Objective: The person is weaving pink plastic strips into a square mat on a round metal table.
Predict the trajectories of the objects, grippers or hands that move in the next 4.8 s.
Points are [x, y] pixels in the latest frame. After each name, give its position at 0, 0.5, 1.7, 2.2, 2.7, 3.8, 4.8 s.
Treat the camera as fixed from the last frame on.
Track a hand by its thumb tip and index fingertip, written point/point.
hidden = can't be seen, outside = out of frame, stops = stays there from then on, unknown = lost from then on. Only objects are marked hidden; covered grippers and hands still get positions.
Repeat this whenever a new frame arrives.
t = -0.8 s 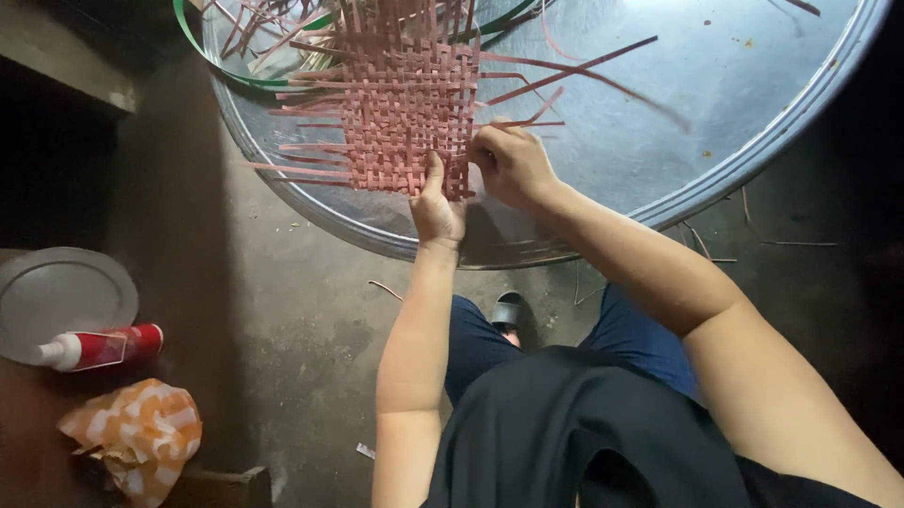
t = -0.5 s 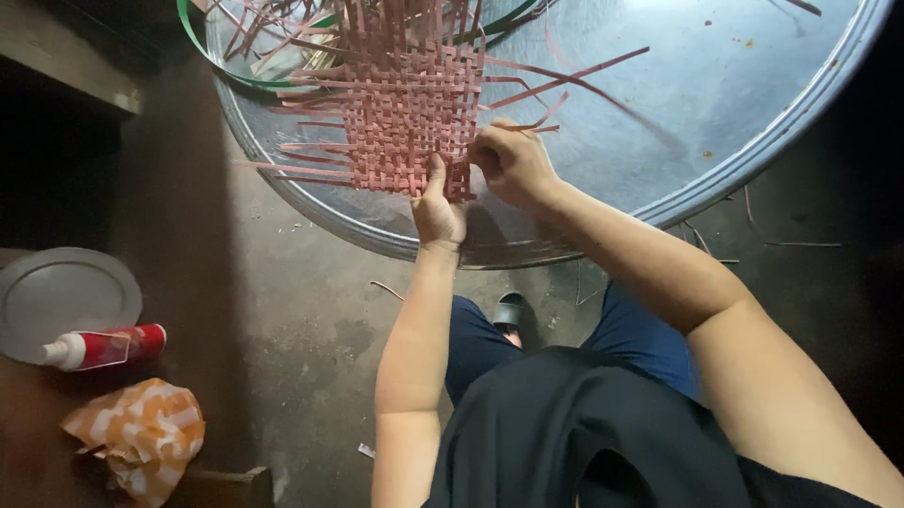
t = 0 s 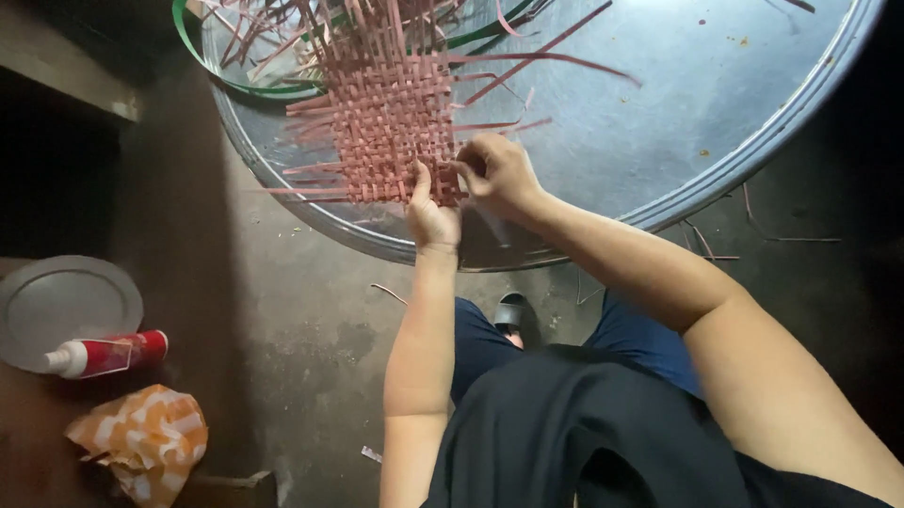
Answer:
pink woven plastic strip mat: [394, 131] [409, 122] [410, 123] [415, 121] [400, 128] [416, 116] [427, 109]
left hand: [425, 163]/[424, 161] [430, 153]/[424, 146] [441, 174]/[432, 167] [435, 158]/[433, 157] [424, 157]/[416, 153] [444, 167]/[439, 165] [450, 152]/[456, 147]
right hand: [455, 165]/[462, 164] [463, 162]/[466, 159] [461, 157]/[461, 161] [463, 165]/[467, 165] [479, 150]/[480, 142] [476, 159]/[477, 157] [464, 150]/[459, 143]

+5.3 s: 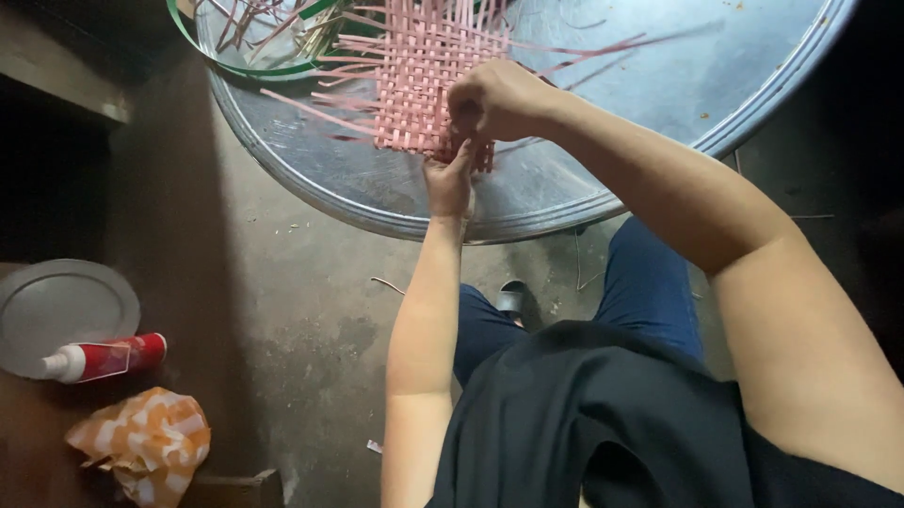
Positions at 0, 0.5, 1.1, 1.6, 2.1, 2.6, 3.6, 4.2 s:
left hand: [473, 137]/[470, 129] [480, 136]/[459, 112] [479, 129]/[480, 132] [473, 130]/[467, 125] [472, 127]/[473, 126] [471, 127]/[476, 131] [445, 127]/[470, 118] [440, 124]/[447, 108]
right hand: [475, 129]/[463, 127] [446, 114]/[435, 119] [454, 111]/[464, 126] [464, 105]/[471, 123] [466, 112]/[478, 130] stops

